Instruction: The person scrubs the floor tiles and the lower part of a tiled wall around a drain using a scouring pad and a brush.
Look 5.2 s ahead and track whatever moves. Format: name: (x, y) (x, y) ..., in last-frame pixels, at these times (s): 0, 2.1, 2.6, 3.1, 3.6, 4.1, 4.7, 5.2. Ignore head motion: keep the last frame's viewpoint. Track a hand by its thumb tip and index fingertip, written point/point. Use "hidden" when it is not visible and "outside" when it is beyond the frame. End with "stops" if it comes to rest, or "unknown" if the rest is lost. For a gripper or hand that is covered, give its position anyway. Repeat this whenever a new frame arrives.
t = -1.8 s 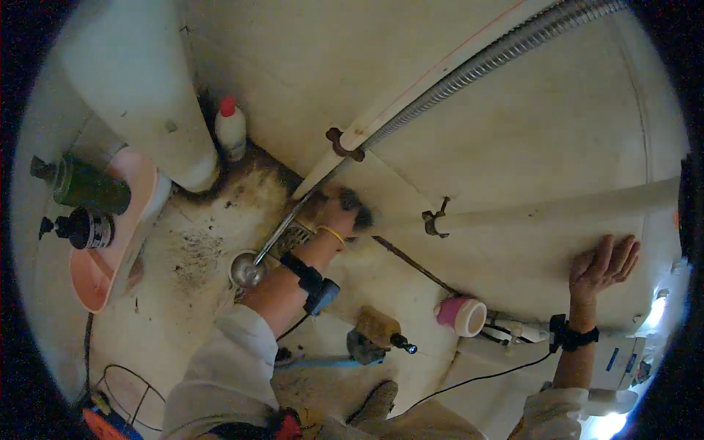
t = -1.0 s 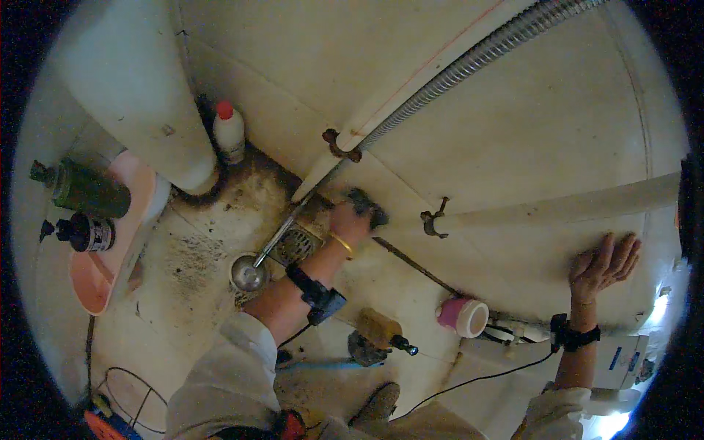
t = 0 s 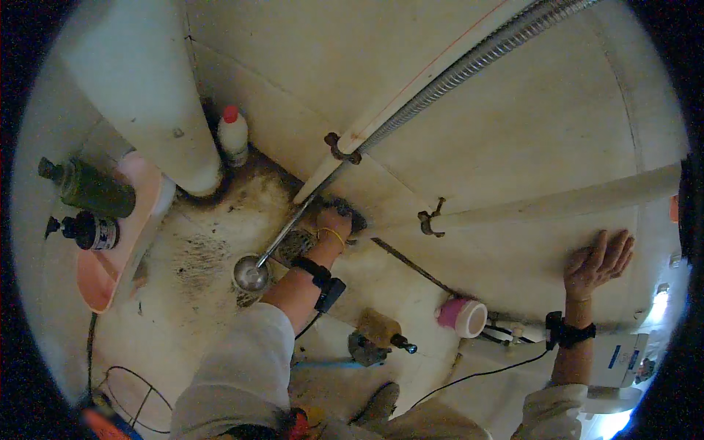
gray scouring pad: (349, 214) (401, 281) (373, 239) (472, 229) (445, 205) (403, 229) (393, 218) (360, 221)
left hand: (347, 209)/(340, 210) (407, 291)/(398, 287) (306, 256)/(306, 252) (281, 254)/(285, 243) (301, 269)/(301, 260) (325, 278)/(328, 271) (314, 283)/(315, 274) (324, 235)/(325, 241)
right hand: (589, 246)/(607, 225) (397, 304)/(397, 275) (367, 243)/(365, 237) (470, 232)/(474, 210) (458, 224)/(457, 205) (415, 235)/(409, 218) (406, 243)/(395, 225) (380, 235)/(371, 217)

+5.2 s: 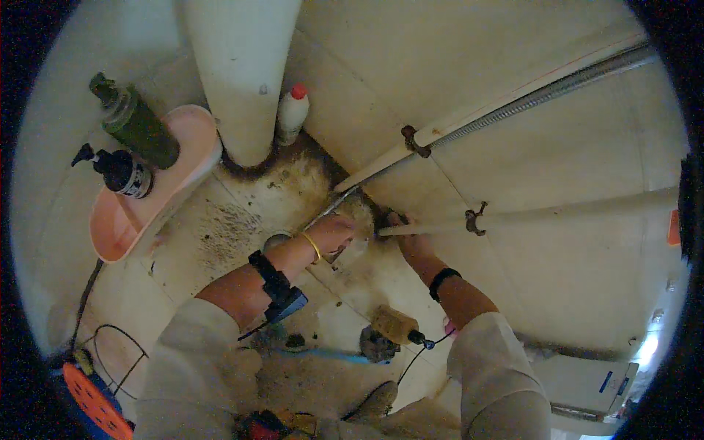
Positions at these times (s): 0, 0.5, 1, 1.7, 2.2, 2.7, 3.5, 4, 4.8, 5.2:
gray scouring pad: (384, 219) (387, 226) (379, 224) (382, 225) (377, 222) (395, 249) (363, 209) (370, 205) (370, 211) (379, 194)
left hand: (353, 226)/(351, 232) (368, 230)/(366, 234) (346, 250)/(344, 243) (346, 242)/(347, 244) (357, 239)/(354, 243) (377, 233)/(371, 239) (351, 211)/(347, 203) (372, 210)/(368, 207) (365, 218)/(360, 211) (391, 214)/(384, 193)
right hand: (401, 236)/(396, 217) (409, 246)/(403, 229) (397, 241)/(386, 224) (393, 251)/(386, 231) (385, 237)/(383, 214) (405, 269)/(394, 244) (528, 277)/(529, 264) (555, 277)/(564, 264) (549, 276)/(560, 260) (549, 276)/(561, 259)

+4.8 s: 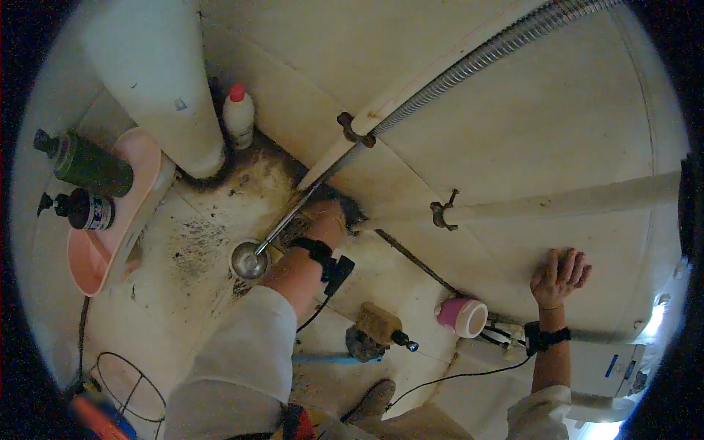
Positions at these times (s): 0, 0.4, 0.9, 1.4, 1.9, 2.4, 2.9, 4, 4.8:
gray scouring pad: (344, 206) (349, 187) (364, 184) (382, 194) (379, 183) (407, 177) (358, 179) (354, 199) (292, 153)
left hand: (340, 214)/(334, 206) (365, 207)/(355, 185) (379, 204)/(369, 182) (390, 209)/(390, 195) (383, 213)/(378, 183) (406, 215)/(401, 174) (363, 200)/(356, 173) (370, 208)/(358, 196) (298, 154)/(289, 152)

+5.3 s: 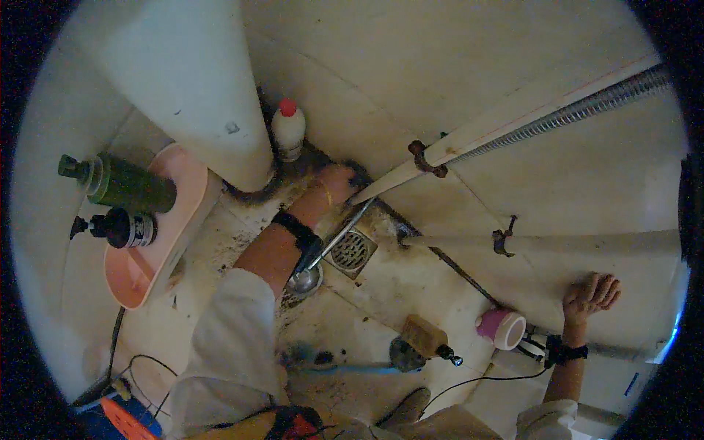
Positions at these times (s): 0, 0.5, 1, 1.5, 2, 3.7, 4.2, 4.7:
gray scouring pad: (354, 175) (337, 163) (346, 168) (309, 150) (346, 168) (327, 193) (325, 275) (347, 285)
left hand: (357, 182)/(350, 170) (328, 171)/(329, 164) (345, 162)/(335, 155) (334, 170)/(324, 156) (353, 178)/(347, 168) (328, 192)/(321, 174) (317, 289)/(316, 277) (346, 277)/(345, 267)
right hand: (577, 281)/(594, 268) (576, 281)/(595, 266) (578, 281)/(598, 266) (575, 281)/(594, 266) (574, 284)/(595, 268) (522, 322)/(543, 292) (334, 288)/(334, 261) (361, 277)/(360, 268)

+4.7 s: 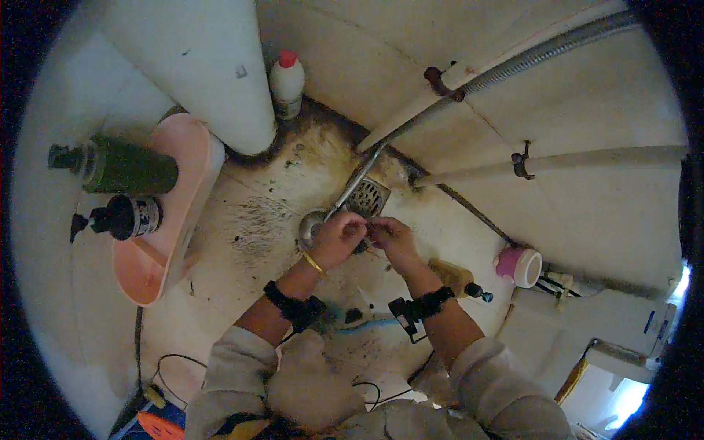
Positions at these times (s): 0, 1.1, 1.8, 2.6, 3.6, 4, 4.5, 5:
gray scouring pad: (364, 236) (410, 214) (394, 171) (363, 167) (376, 164) (360, 180) (376, 171) (387, 163)
chrome shower head with hose: (315, 227) (238, 223) (250, 212) (240, 222) (260, 235) (250, 237) (255, 232) (256, 235)
left hand: (363, 227)/(360, 217) (255, 199)/(255, 193) (273, 203)/(270, 185) (263, 205)/(258, 192) (279, 217)/(272, 206) (272, 220)/(265, 207) (276, 216)/(269, 203) (307, 226)/(306, 206)
right hand: (377, 226)/(375, 217) (386, 229)/(396, 203) (391, 194)/(379, 167) (373, 183)/(371, 160) (372, 175)/(368, 157) (369, 187)/(368, 170) (381, 181)/(378, 162) (387, 183)/(387, 164)

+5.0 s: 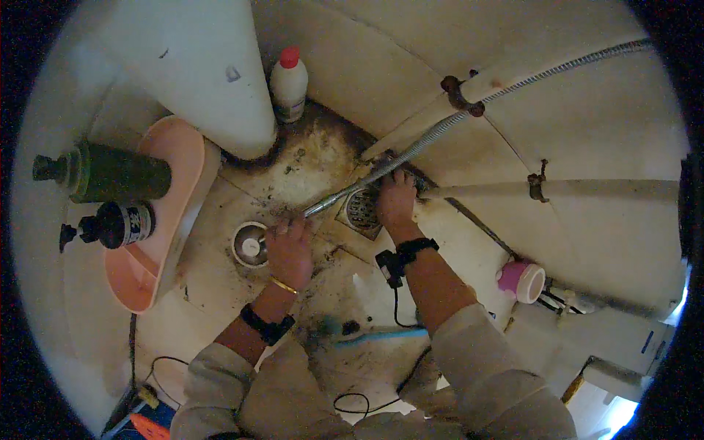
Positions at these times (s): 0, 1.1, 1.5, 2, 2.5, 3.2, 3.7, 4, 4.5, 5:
gray scouring pad: (391, 170) (428, 198) (394, 169) (392, 183) (395, 178) (395, 188) (393, 183) (389, 187) (380, 173) (395, 174)
left hand: (305, 236)/(304, 215) (337, 263)/(327, 237) (329, 263)/(320, 237) (329, 268)/(321, 243) (329, 266)/(321, 238) (327, 268)/(320, 238) (324, 267)/(319, 236) (324, 267)/(318, 238) (320, 268)/(314, 238) (328, 266)/(322, 234)
right hand: (389, 192)/(391, 172) (421, 206)/(434, 192) (394, 178)/(395, 167) (395, 190)/(400, 181) (395, 187)/(402, 179) (395, 197)/(402, 185) (392, 188)/(397, 180) (384, 200)/(394, 187) (376, 184)/(384, 174) (389, 186)/(400, 183)

